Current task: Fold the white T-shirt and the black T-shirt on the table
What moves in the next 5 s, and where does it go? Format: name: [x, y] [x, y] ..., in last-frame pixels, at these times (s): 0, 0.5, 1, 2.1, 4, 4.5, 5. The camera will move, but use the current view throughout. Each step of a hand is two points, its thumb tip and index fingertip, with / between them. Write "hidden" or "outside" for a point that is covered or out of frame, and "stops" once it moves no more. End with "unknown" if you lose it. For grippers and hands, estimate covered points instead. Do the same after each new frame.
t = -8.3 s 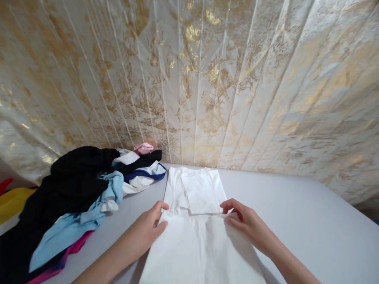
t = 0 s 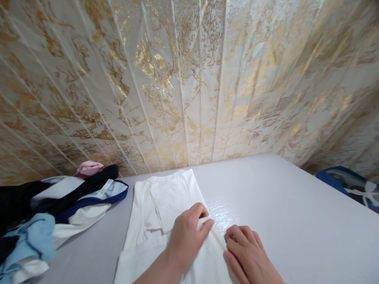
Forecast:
white printed T-shirt: [172, 233] [169, 233] [167, 236] [164, 246] hidden [171, 254] [165, 232]
left hand: [208, 220]/[206, 224] [208, 220]/[211, 217] [200, 248]/[211, 230] outside/[133, 265] unknown

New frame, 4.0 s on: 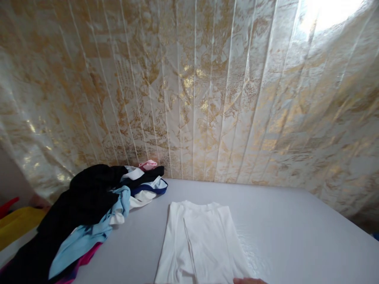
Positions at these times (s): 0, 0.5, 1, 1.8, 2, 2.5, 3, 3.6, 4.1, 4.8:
white printed T-shirt: hidden [203, 241] [197, 225] [187, 232] [187, 231] [191, 230] [193, 230] [192, 231] [194, 231] [199, 236]

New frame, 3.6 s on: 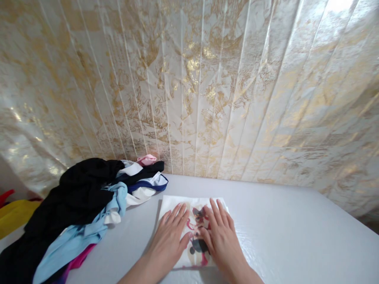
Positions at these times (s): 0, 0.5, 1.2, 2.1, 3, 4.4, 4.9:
white printed T-shirt: [194, 232] [196, 231] [201, 237] [201, 239] [203, 242] [200, 250] [201, 250]
left hand: [191, 232]/[192, 212] [184, 225]/[182, 204] [191, 222]/[188, 203] [199, 210]/[201, 199] [222, 202]/[223, 202] unknown
right hand: [207, 227]/[205, 209] [215, 216]/[219, 203] [230, 208]/[225, 199] [238, 229]/[234, 213] [246, 238]/[238, 217] [216, 243]/[214, 220] [205, 228]/[195, 209]

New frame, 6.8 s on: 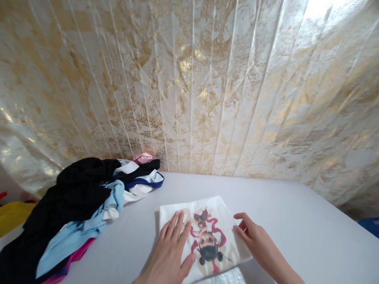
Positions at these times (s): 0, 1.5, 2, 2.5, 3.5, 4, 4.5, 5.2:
white printed T-shirt: [200, 238] [190, 240] [207, 236] [197, 225] [193, 237] [191, 239] stops
left hand: [191, 253]/[193, 222] [169, 238]/[160, 215] unknown
right hand: [237, 224]/[235, 221] [201, 231]/[210, 211] [172, 255]/[176, 231] [229, 201]/[220, 189] unknown

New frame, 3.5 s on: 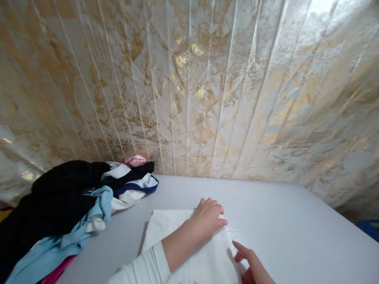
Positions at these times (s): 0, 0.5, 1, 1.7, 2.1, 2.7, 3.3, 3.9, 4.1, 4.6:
white printed T-shirt: [189, 248] [186, 251] [188, 253] [188, 253] [190, 254] [189, 253] [180, 249] [186, 252] [186, 254] [185, 257]
left hand: [226, 221]/[224, 217] [227, 219]/[224, 217] [227, 219]/[224, 216] [227, 219]/[223, 216] [228, 220]/[223, 216] [186, 253]/[194, 235] [142, 253]/[149, 231] [133, 279]/[141, 245] outside/[141, 249] [124, 274]/outside

